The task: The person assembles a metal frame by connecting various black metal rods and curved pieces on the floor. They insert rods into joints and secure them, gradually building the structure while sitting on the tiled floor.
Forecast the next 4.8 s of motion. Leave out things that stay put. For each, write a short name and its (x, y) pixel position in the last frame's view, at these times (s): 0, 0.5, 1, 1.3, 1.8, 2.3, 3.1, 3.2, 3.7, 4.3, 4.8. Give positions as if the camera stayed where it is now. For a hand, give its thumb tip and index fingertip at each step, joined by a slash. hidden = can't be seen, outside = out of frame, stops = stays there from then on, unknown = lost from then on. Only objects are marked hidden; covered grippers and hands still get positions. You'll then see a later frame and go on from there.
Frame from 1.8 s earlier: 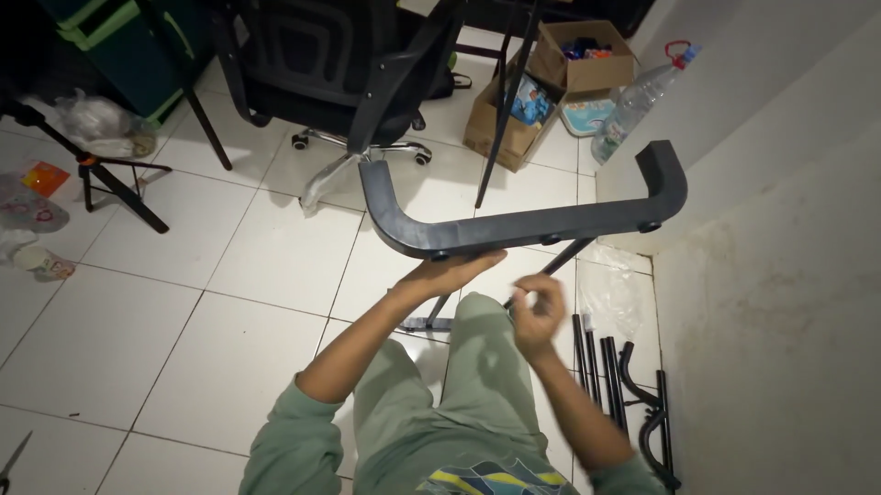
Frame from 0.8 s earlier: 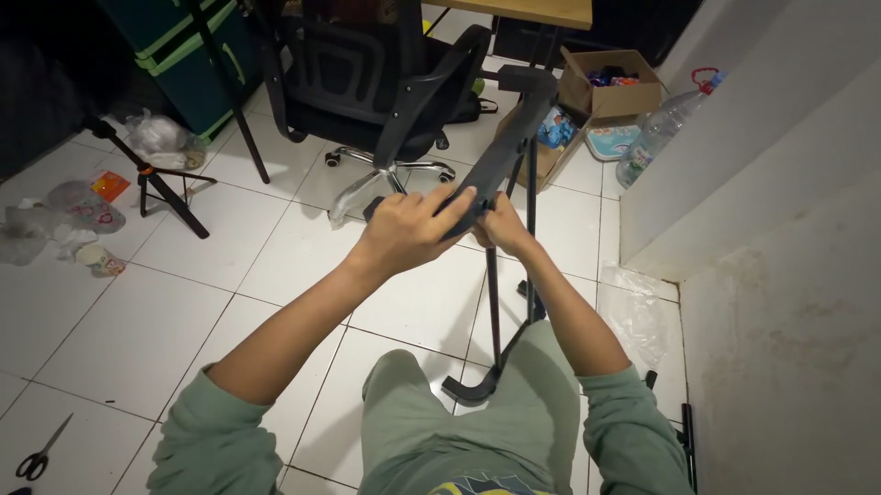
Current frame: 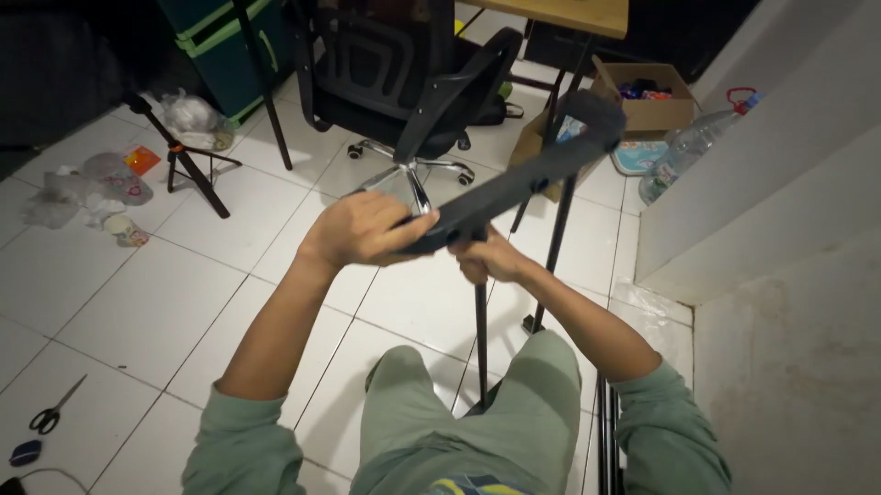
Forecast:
black U-shaped frame piece: (507, 190) (496, 182) (515, 193) (509, 178) (421, 196) (387, 224) (374, 247) (366, 249) (326, 280) (331, 294) (324, 263)
black U-shaped frame piece: (493, 393) (488, 363) (494, 352) (474, 346) (541, 303) (526, 262) (649, 207) (662, 210) (636, 220) (605, 233) (578, 142)
straight black metal rod: (557, 234) (521, 214) (565, 249) (517, 219) (459, 209) (464, 241) (473, 299) (472, 301) (445, 217) (446, 213) (477, 176)
straight black metal rod: (482, 330) (481, 323) (474, 328) (477, 319) hidden hidden (551, 238) (552, 247) (499, 296) (514, 282) (518, 243)
left hand: (429, 247)/(438, 216) (459, 264)/(468, 226) (417, 254)/(424, 222) (447, 279)/(464, 242) (410, 319)/(414, 248) (406, 315)/(430, 223) (415, 183)/(389, 156) (407, 199)/(385, 166) (358, 337)/(349, 340) (360, 344)/(351, 350) (321, 268)/(311, 264)
right hand: (452, 247)/(464, 250) (467, 231)/(466, 241) (447, 260)/(451, 256) (464, 242)/(462, 245) (423, 248)/(427, 247) (414, 253)/(406, 241) (415, 223)/(415, 210) (408, 238)/(412, 220) (388, 333)/(421, 326) (389, 315)/(388, 305) (367, 267)/(389, 271)

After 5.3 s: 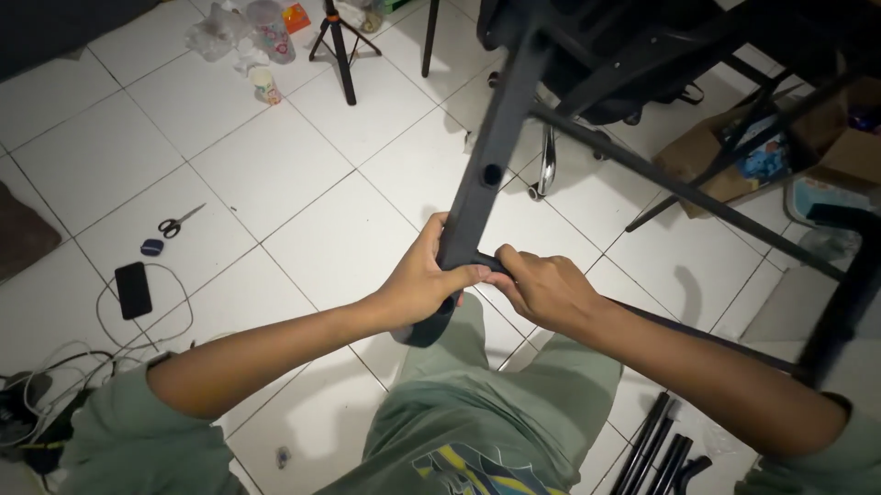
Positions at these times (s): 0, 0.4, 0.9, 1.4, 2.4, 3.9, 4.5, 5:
black U-shaped frame piece: (482, 179) (508, 189) (517, 208) (459, 202) (414, 214) (426, 233) (438, 236) (442, 242)
black U-shaped frame piece: (847, 302) (846, 359) (802, 368) (739, 348) (743, 334) (718, 296) (707, 308) (677, 321)
straight black metal rod: (681, 190) (714, 216) (712, 263) (638, 258) (593, 287) (611, 307) (635, 314) (644, 317)
straight black metal rod: (647, 319) (630, 346) (484, 313) (446, 290) (512, 337) (534, 343) (552, 349) (546, 345)
left hand: (486, 270)/(469, 228) (479, 302)/(475, 242) (465, 322)/(467, 263) (428, 294)/(425, 251) (456, 185)/(439, 186) (454, 215)/(445, 206) (465, 223)/(456, 218) (472, 228)/(463, 226)
right hand: (488, 282)/(508, 266) (490, 302)/(517, 322) (481, 327)/(499, 332) (449, 303)/(455, 297) (448, 223)/(458, 244) (460, 249)/(490, 271) (473, 257)/(498, 276) (482, 264)/(509, 278)

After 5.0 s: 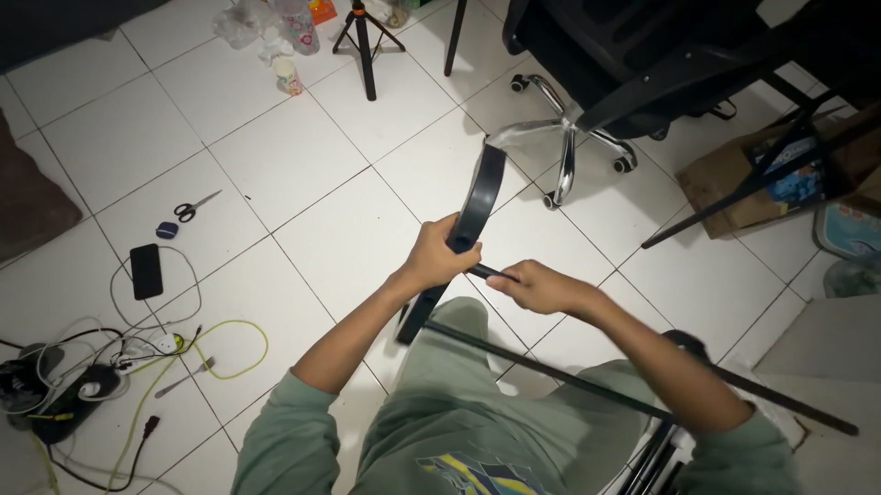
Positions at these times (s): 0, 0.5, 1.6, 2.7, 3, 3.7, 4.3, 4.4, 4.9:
black U-shaped frame piece: (449, 258) (441, 259) (427, 233) (457, 228) (459, 218) (500, 226) (503, 224) (510, 224) (520, 224)
black U-shaped frame piece: (688, 357) (703, 377) (785, 417) (830, 401) (804, 394) (754, 394) (739, 377) (739, 377) (729, 381)
straight black metal rod: (654, 346) (741, 319) outside outside outside (653, 447) (649, 348) stops
straight black metal rod: (551, 371) (540, 369) (569, 342) (616, 331) (605, 331) (593, 346) (590, 339) (593, 338) (594, 347)
left hand: (480, 246)/(472, 243) (469, 238)/(465, 235) (455, 185)/(453, 186) (473, 191)/(470, 197) (477, 191)/(473, 195) (512, 249)/(499, 231) (480, 274)/(472, 250) (478, 265)/(473, 247) (502, 272)/(491, 251)
right hand: (490, 280)/(516, 296) (515, 285)/(547, 279) outside (660, 459)/(685, 449) (636, 443)/(655, 435) (616, 431)/(632, 429) (594, 335)/(597, 329) (563, 317)/(567, 309) (506, 296)/(509, 282)

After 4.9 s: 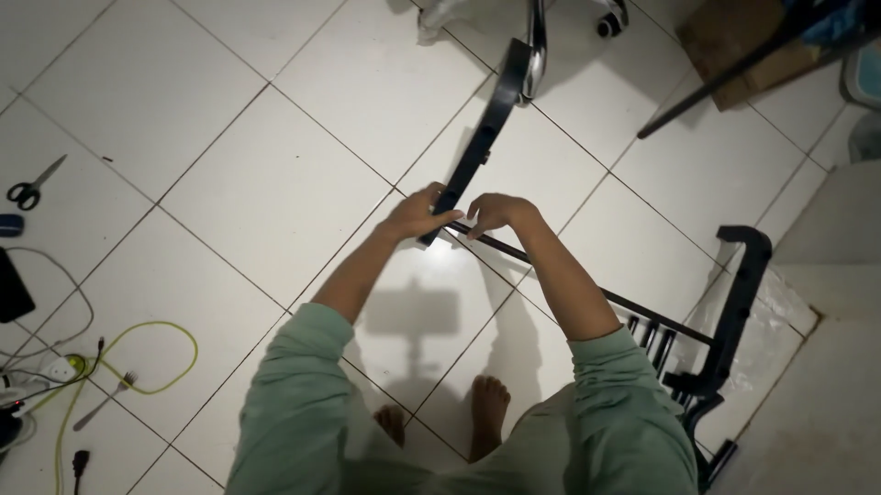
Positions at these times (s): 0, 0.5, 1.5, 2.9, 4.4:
black U-shaped frame piece: (475, 148) (420, 130) (402, 156) (385, 209) (453, 208)
black U-shaped frame piece: (736, 309) (707, 274) (700, 252) (703, 264) (689, 263)
straight black metal rod: (578, 282) (552, 262) (551, 250) (566, 251) (556, 229)
left hand: (460, 216)/(445, 188) (418, 191)/(403, 190) (417, 202)/(395, 199) (363, 177)/(370, 135) (404, 223)/(394, 177)
right hand: (471, 239)/(475, 219) (410, 218)/(420, 223) (414, 229)/(424, 226) (419, 217)/(420, 213) (399, 189)/(405, 183)

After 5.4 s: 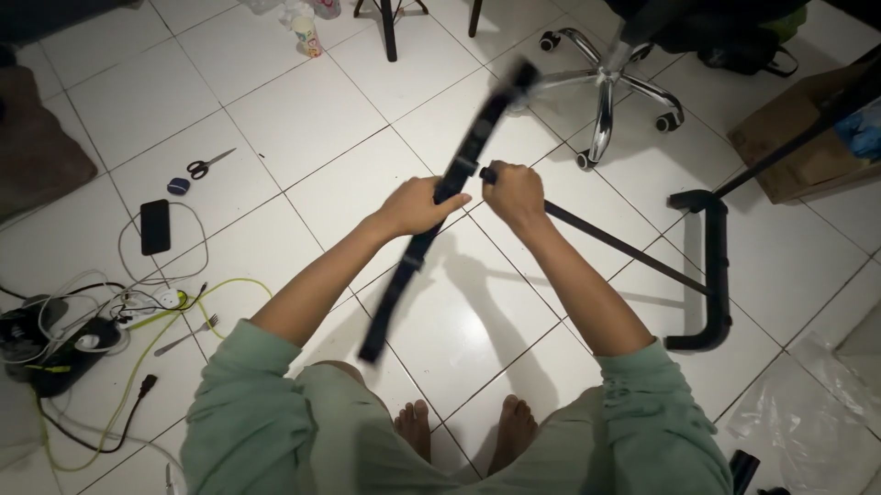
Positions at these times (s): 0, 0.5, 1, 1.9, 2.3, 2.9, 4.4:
black U-shaped frame piece: (447, 199) (420, 202) (415, 212) (431, 234) (429, 244) (440, 248) (440, 248)
black U-shaped frame piece: (717, 271) (722, 261) (709, 252) (696, 213) (688, 199) (697, 225) (462, 212)
straight black metal rod: (606, 238) (600, 236) (595, 231) (586, 218) (573, 214) (551, 237) (713, 194)
left hand: (466, 199)/(440, 204) (440, 191)/(419, 199) (421, 206)/(423, 183) (430, 246)/(432, 240) (427, 261)/(428, 256) (530, 261)/(532, 246) (480, 233)/(475, 236)
right hand: (489, 175)/(490, 177) (474, 182)/(485, 191) (474, 179)/(486, 186) (456, 189)/(475, 192) (447, 190)/(455, 194) (421, 220)/(419, 207) (656, 180)/(640, 197)

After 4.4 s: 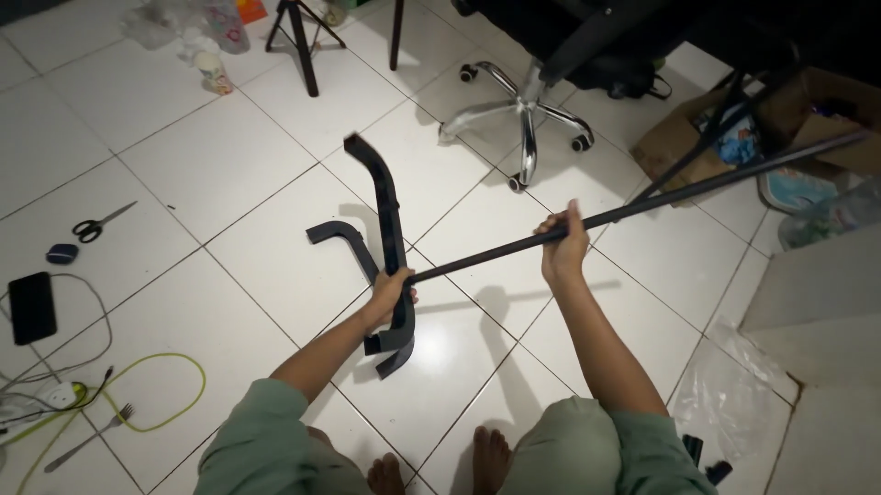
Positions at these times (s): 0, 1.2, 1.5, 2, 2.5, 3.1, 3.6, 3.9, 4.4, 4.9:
black U-shaped frame piece: (392, 247) (356, 199) (361, 205) (363, 200) (435, 215) (513, 290) (558, 334) (567, 345) (570, 350) (562, 368)
straight black metal rod: (619, 213) (573, 260) (559, 271) (554, 180) (605, 243) (621, 385) (546, 488) outside (562, 489) outside
left hand: (413, 267)/(409, 270) (361, 223)/(371, 242) (363, 222)/(364, 235) (366, 231)/(370, 248) (429, 242)/(427, 257) (501, 312)/(489, 324) (541, 352)/(526, 364) (547, 364)/(534, 375) (552, 370)/(537, 381) (544, 383)/(532, 393)
right hand: (570, 203)/(559, 220) (440, 272)/(469, 270) (451, 273)/(474, 272) (537, 188)/(551, 168) (596, 207)/(602, 183) (617, 358)/(636, 335) (537, 436)/(555, 422) (539, 454)/(554, 439) (556, 449)/(577, 439) (584, 458)/(602, 455)

